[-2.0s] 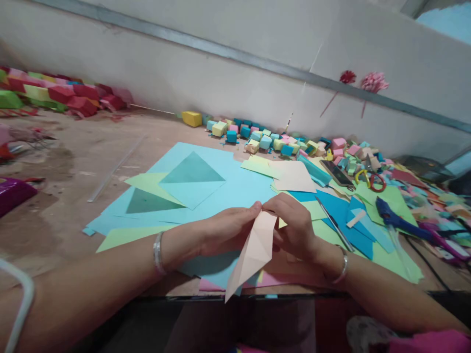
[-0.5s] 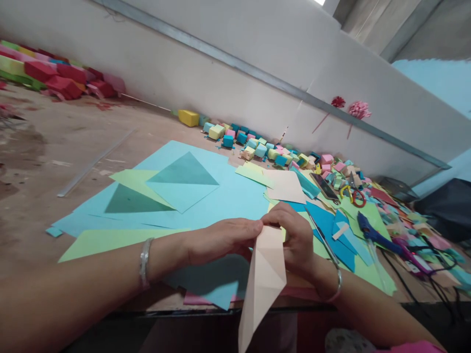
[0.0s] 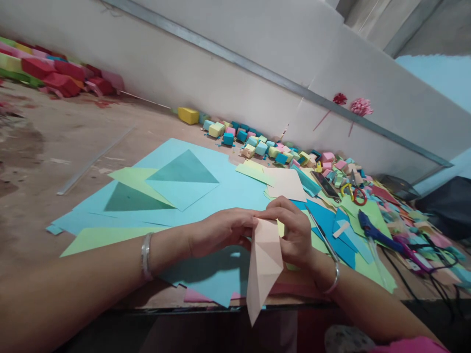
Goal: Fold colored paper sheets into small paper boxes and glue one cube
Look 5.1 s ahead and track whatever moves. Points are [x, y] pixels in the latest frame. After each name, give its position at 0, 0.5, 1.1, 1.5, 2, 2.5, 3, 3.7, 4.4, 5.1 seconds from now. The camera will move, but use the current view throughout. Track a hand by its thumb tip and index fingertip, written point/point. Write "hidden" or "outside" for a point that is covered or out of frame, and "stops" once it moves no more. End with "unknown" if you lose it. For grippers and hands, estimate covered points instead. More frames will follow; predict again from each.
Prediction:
peach folded paper box: [265, 260] [268, 196] [254, 192] [258, 197] [255, 200] [255, 204] [255, 208] [251, 209] [260, 212] [265, 221]
left hand: [266, 226]/[273, 232] [251, 211]/[258, 202] [244, 209]/[243, 214] [245, 215]/[248, 213] [248, 210]/[254, 201] [242, 215]/[253, 213] [248, 211]/[251, 210] [253, 215]/[252, 205] [256, 210]/[257, 204] [264, 213]/[258, 212]
right hand: [263, 226]/[256, 220] [268, 212]/[262, 209] [258, 212]/[264, 220] [259, 210]/[269, 224] [262, 211]/[262, 213] [261, 209]/[259, 208] [256, 213]/[256, 212] [268, 208]/[259, 207] [266, 208]/[257, 208] [268, 214]/[257, 210]

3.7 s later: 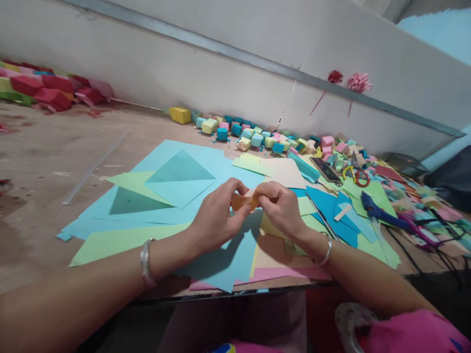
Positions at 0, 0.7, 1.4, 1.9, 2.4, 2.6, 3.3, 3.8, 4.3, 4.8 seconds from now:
peach folded paper box: [247, 201] [254, 203] [260, 210] [259, 203] [259, 203] [257, 207] [257, 214] [259, 216] [260, 213] [257, 212]
left hand: [248, 206]/[246, 196] [250, 201]/[251, 195] [257, 203]/[252, 203] [255, 201]/[250, 204] [255, 203]/[251, 199] [255, 204]/[251, 201] [256, 208]/[251, 205] [255, 206]/[251, 208] [256, 204]/[254, 204] [253, 202]/[251, 202]
right hand: [264, 198]/[254, 198] [261, 198]/[252, 199] [264, 204]/[252, 201] [259, 203]/[258, 198] [260, 202]/[256, 199] [259, 201]/[257, 200] [260, 202]/[257, 208] [260, 203]/[255, 204] [259, 207]/[266, 207] [270, 203]/[256, 207]

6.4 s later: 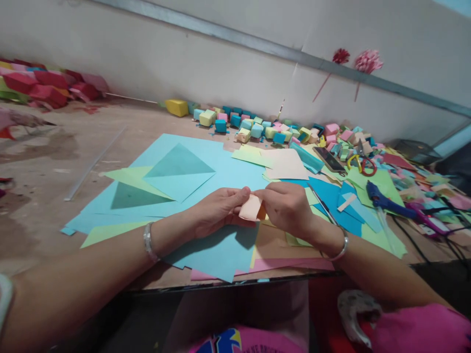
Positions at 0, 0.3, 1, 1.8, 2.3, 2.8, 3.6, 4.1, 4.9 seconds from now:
peach folded paper box: [252, 208] [253, 206] [252, 209] [249, 201] [244, 186] [271, 132] [260, 141] stops
left hand: [256, 189]/[257, 206] [256, 191]/[262, 199] [259, 197]/[266, 201] [254, 190]/[261, 196] [242, 181]/[251, 183] [249, 186]/[253, 189] [252, 193]/[254, 203] [242, 176]/[244, 177] [251, 230]/[259, 213]
right hand: [262, 195]/[259, 206] [262, 194]/[254, 199] [256, 206]/[265, 213] [261, 197]/[261, 205] [255, 189]/[252, 177] [274, 137]/[275, 141] [265, 197]/[249, 204] unknown

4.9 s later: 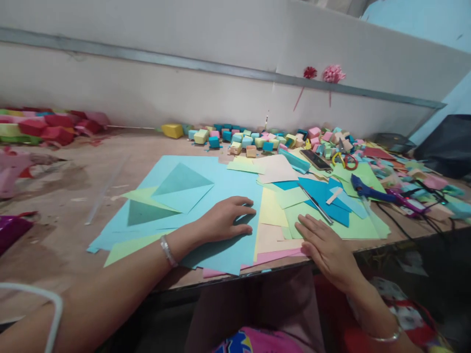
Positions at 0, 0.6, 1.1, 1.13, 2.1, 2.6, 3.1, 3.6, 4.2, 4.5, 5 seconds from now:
light blue creased paper square: [183, 186] [183, 186] [206, 174] [209, 175] [228, 178] [227, 178] [231, 180] [228, 173] [245, 189] [245, 189] [246, 194]
left hand: [250, 230]/[256, 214] [217, 189]/[219, 171] [200, 168]/[197, 152] [201, 167]/[197, 151] [210, 169]/[207, 174] [205, 160]/[219, 174] [228, 179]/[223, 179] [223, 180]/[217, 178] [234, 190]/[234, 186] [236, 192]/[236, 190] [238, 192]/[237, 188]
right hand: [303, 243]/[294, 225] [305, 244]/[295, 225] [299, 218]/[290, 199] [294, 210]/[285, 192] [241, 181]/[243, 182] [247, 184]/[239, 173] [249, 185]/[236, 175] [248, 177]/[243, 168] [246, 174]/[249, 184] [247, 172]/[248, 182] [241, 182]/[243, 181]

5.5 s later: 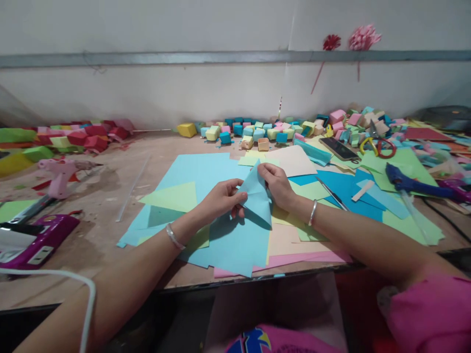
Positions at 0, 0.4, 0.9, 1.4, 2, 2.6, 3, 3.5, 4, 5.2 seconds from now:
left hand: [253, 196]/[248, 191] [251, 196]/[241, 201] [252, 194]/[244, 201] [253, 193]/[245, 201] [252, 195]/[245, 205] [253, 196]/[244, 206] [253, 196]/[244, 206] [252, 195]/[241, 203] [253, 196]/[244, 206] [245, 182]/[233, 199]
right hand: [258, 166]/[258, 177] [257, 167]/[264, 179] [256, 168]/[263, 180] [260, 165]/[257, 177] [259, 168]/[256, 177] [259, 168]/[267, 180] [258, 169]/[264, 180] [254, 174]/[266, 182] [261, 172]/[260, 176] [250, 179]/[258, 188]

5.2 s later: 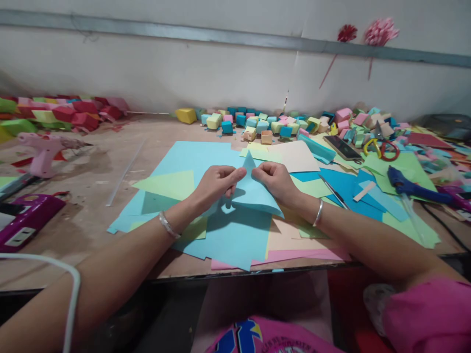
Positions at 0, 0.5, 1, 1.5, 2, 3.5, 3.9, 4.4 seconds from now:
light blue creased paper square: [252, 189] [232, 177] [224, 168] [231, 176] [242, 178] [243, 171] [243, 171] [247, 169]
left hand: [247, 172]/[232, 189] [228, 161]/[219, 172] [209, 152]/[203, 163] [226, 161]/[217, 173] [234, 158]/[234, 166] [232, 165]/[230, 162] [228, 163]/[226, 163] [244, 173]/[239, 161]
right hand: [252, 170]/[259, 180] [244, 182]/[253, 191] [250, 180]/[256, 189] [239, 193]/[239, 171] [254, 171]/[256, 177] [258, 166]/[255, 159] [258, 165]/[260, 164] [257, 165]/[259, 163]

